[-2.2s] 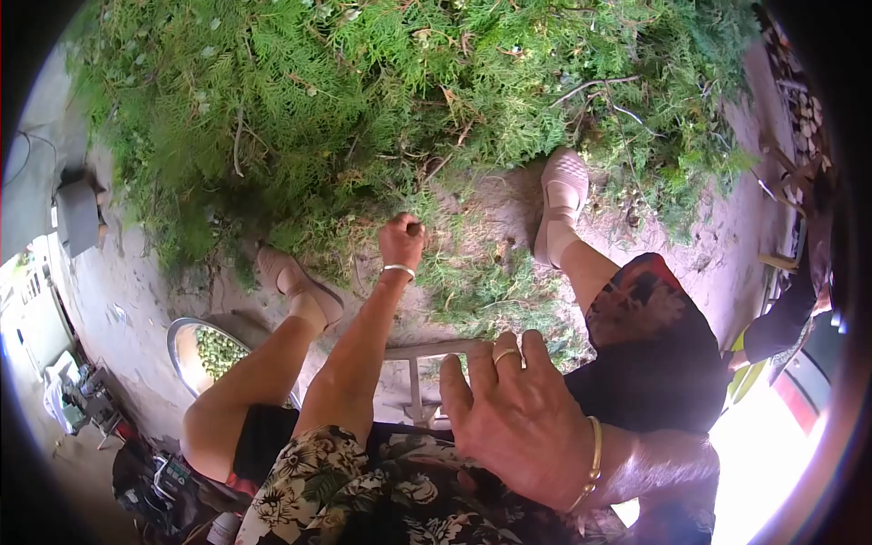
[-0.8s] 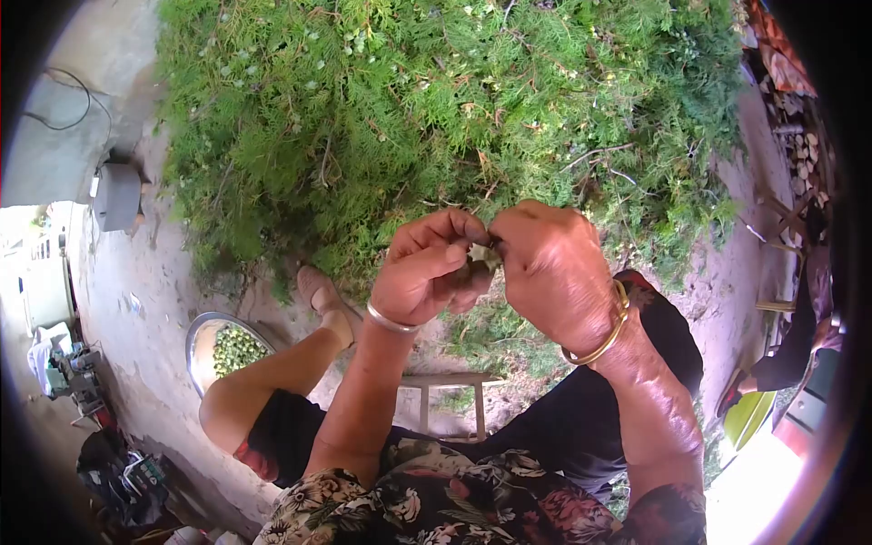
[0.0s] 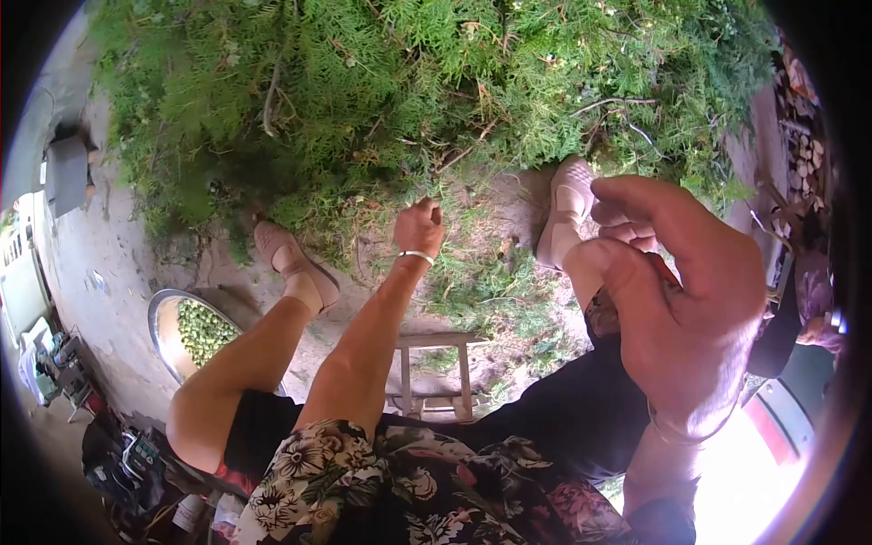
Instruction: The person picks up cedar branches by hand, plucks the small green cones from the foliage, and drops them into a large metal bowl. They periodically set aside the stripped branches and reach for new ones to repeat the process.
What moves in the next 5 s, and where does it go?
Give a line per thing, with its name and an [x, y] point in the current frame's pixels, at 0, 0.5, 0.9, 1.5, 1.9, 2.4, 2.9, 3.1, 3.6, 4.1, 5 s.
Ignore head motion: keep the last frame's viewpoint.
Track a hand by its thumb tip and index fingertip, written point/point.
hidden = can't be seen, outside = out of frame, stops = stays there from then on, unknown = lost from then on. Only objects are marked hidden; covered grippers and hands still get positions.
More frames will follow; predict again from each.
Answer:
handful of small green cones: hidden hidden hidden hidden hidden [375, 227] [473, 272] [412, 306] [370, 416] hidden hidden
left hand: [441, 209]/[437, 209] [463, 201]/[462, 199] [436, 223]/[440, 189] [459, 216]/[460, 210] [378, 211]/[376, 208] [374, 207]/[375, 207] [426, 226]/[477, 217] [370, 245]/[448, 225] [359, 377]/[397, 358] [150, 386]/[150, 379] [351, 74]/[340, 47]
right hand: [612, 248]/[611, 191] [625, 245]/[642, 184] [620, 269]/[622, 214] [587, 262]/[609, 212] [566, 280]/[585, 227] [566, 270]/[572, 216] [547, 271]/[556, 227] [535, 333]/[546, 296] [432, 416]/[461, 370] [546, 301]/[556, 269] [806, 190]/[791, 171]

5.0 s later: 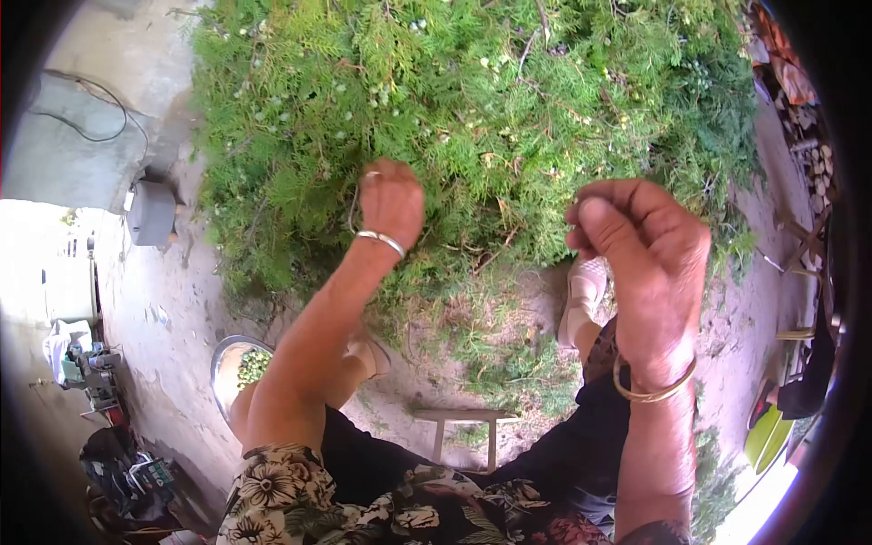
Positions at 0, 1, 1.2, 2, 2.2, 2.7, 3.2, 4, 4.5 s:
slender cedar sprig: hidden [467, 239] [441, 217] [391, 251] [390, 253] [391, 257] [406, 271] [398, 283] [411, 276]
handful of small green cones: hidden hidden hidden hidden [284, 239] [338, 267] [354, 266] [270, 246] hidden
left hand: [405, 198]/[397, 179] [431, 344]/[425, 334] [434, 348]/[431, 343] [342, 258]/[335, 250] [271, 230]/[290, 242] [378, 267]/[355, 239] [380, 256]/[368, 246] [269, 233]/[289, 221] [357, 265]/[355, 253]
right hand: [592, 204]/[586, 200] [452, 197]/[466, 194] [425, 221]/[437, 196] [392, 272]/[408, 278] [395, 276]/[417, 284] [406, 286]/[418, 285] [428, 296]/[415, 287] [418, 284]/[439, 295] [420, 277]/[436, 282]

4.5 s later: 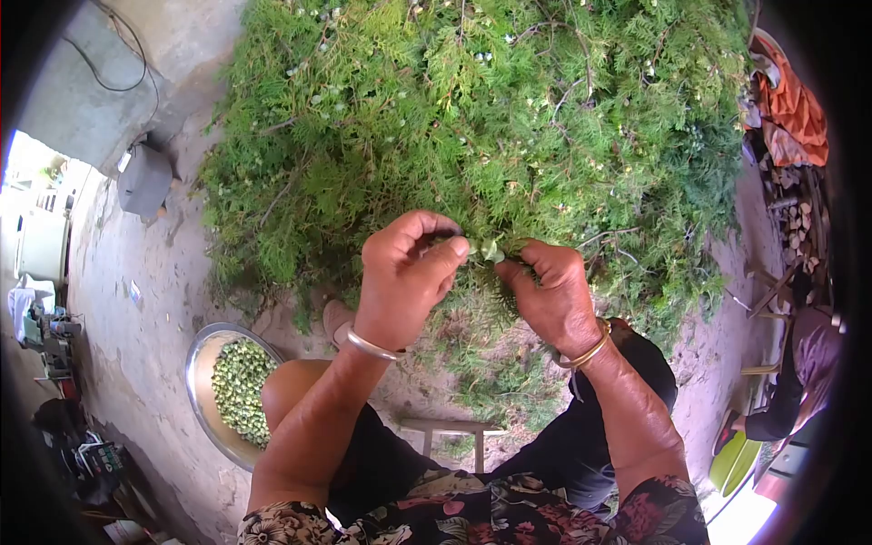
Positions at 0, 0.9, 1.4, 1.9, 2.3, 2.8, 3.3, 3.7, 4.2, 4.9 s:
slender cedar sprig: [493, 264] [526, 244] [501, 271] [500, 275] [495, 281] [502, 290] [499, 303] [521, 277] [558, 293] [480, 377]
handful of small green cones: hidden hidden hidden hidden [445, 252] [433, 252] [421, 252] [411, 252] hidden hidden
left hand: [461, 245]/[456, 236] [457, 236]/[462, 245] [466, 237]/[458, 224] [448, 236]/[451, 216] [444, 224]/[454, 235] [468, 260]/[466, 241] [444, 232]/[455, 230] [396, 211]/[423, 222] [212, 323]/[212, 329] [434, 423]/[418, 415]
right hand: [501, 266]/[515, 271] [513, 258]/[516, 243] [487, 294]/[493, 283] [491, 297]/[496, 283] [483, 304]/[484, 286] [485, 300]/[491, 291] [496, 275]/[493, 286] [576, 215]/[525, 214] [585, 219]/[556, 225] [490, 321]/[463, 338]

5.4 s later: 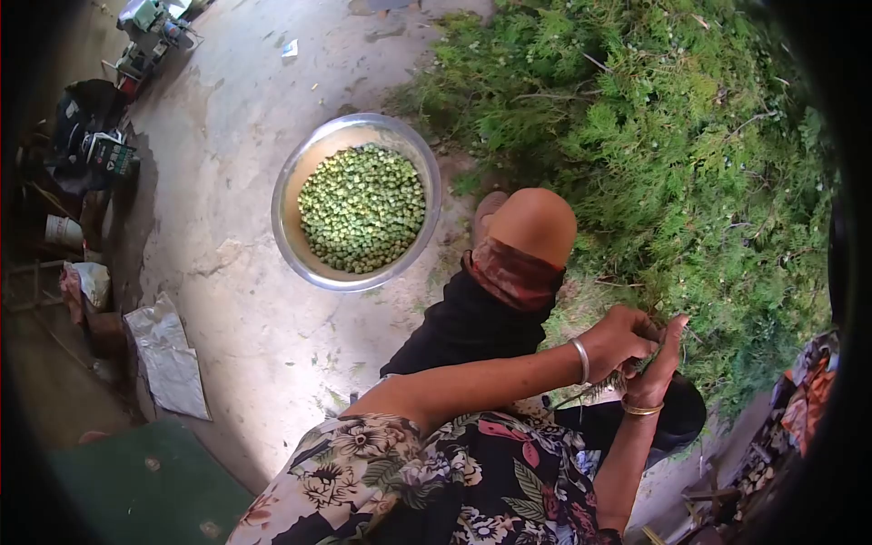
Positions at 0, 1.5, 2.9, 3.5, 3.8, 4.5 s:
slender cedar sprig: [646, 352] [602, 303] [612, 292] [633, 303] [649, 318] [682, 513]
left hand: [655, 343]/[653, 342] [399, 186]/[398, 172] [614, 263]/[602, 260] [628, 285]/[630, 276] [629, 279]/[634, 274] [395, 194]/[391, 177]
right hand: [681, 315]/[643, 326] [598, 307]/[602, 314] [611, 277]/[616, 272] [646, 282]/[655, 281] [661, 290]/[660, 290] [702, 505]/[706, 506]

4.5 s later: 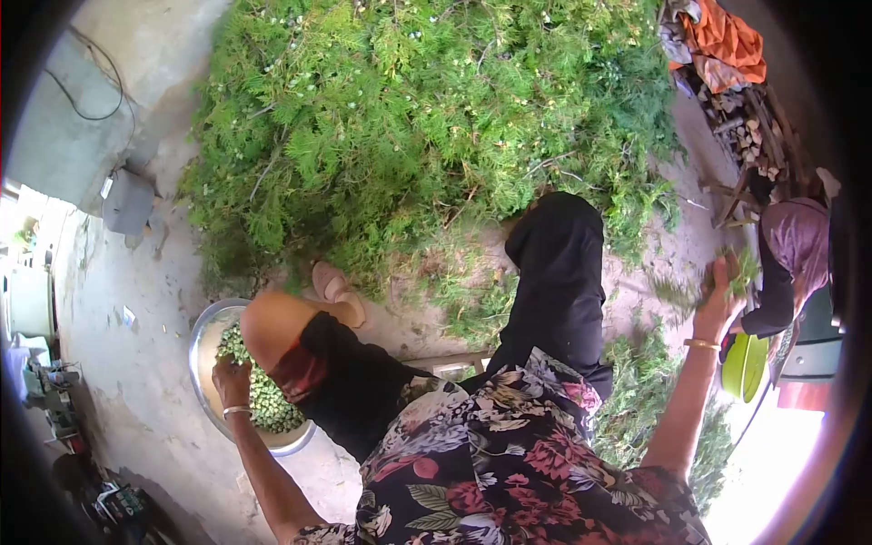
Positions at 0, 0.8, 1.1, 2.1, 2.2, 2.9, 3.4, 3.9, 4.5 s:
bushy cedar branch: hidden hidden hidden [484, 174] [486, 175] [407, 79] [439, 98] [456, 104] [448, 131]
left hand: [245, 364]/[233, 356] [332, 211]/[324, 193] [419, 188]/[409, 181] [466, 196]/[468, 192] [457, 191]/[460, 187] [415, 106]/[418, 103] [423, 120]/[424, 123] [427, 114]/[423, 110] [390, 135]/[396, 98]
right hand: [720, 259]/[727, 250] [589, 191]/[600, 172] [466, 179]/[463, 164] [515, 200]/[517, 186] [513, 201]/[515, 188] [484, 110]/[480, 109] [458, 109]/[454, 101] [466, 102]/[463, 109] [448, 122]/[459, 139]

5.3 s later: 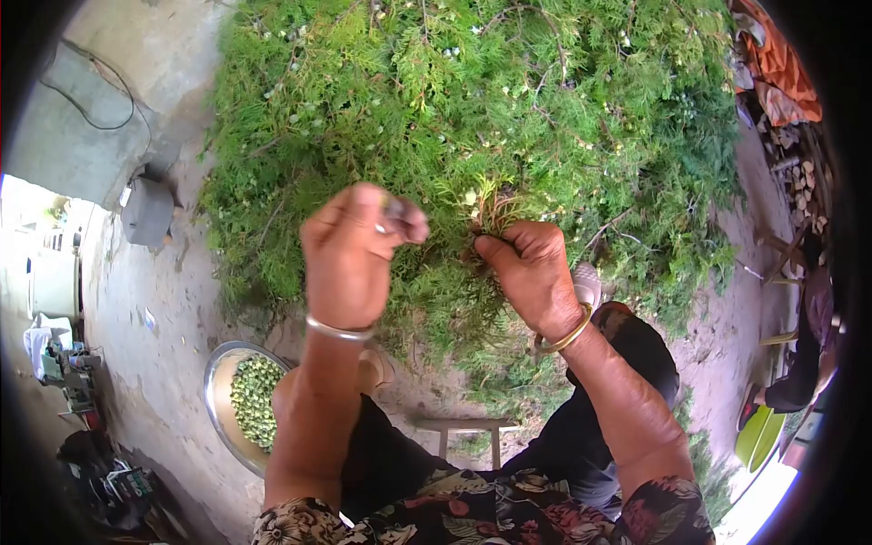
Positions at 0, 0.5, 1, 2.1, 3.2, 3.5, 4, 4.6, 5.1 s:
bushy cedar branch: [480, 248] [463, 251] [476, 251] [483, 242] [500, 230] [488, 246] [476, 238] [476, 263] [478, 238]
handful of small green cones: [390, 215] [397, 218] [403, 221] hidden hidden hidden [445, 230] [455, 269] hidden
left hand: [386, 199]/[401, 194] [446, 229]/[438, 209] [386, 220]/[404, 206] [471, 242]/[461, 221] [485, 232]/[484, 211] [472, 232]/[471, 230] [437, 216]/[444, 217] [431, 244]/[463, 249] [445, 233]/[448, 228]
right hand: [481, 244]/[501, 260] [468, 254]/[482, 268] [482, 241]/[483, 251] [484, 245]/[506, 265] [497, 226]/[514, 257] [491, 230]/[509, 260] [487, 243]/[494, 252] [490, 268]/[496, 253] [482, 237]/[485, 237]

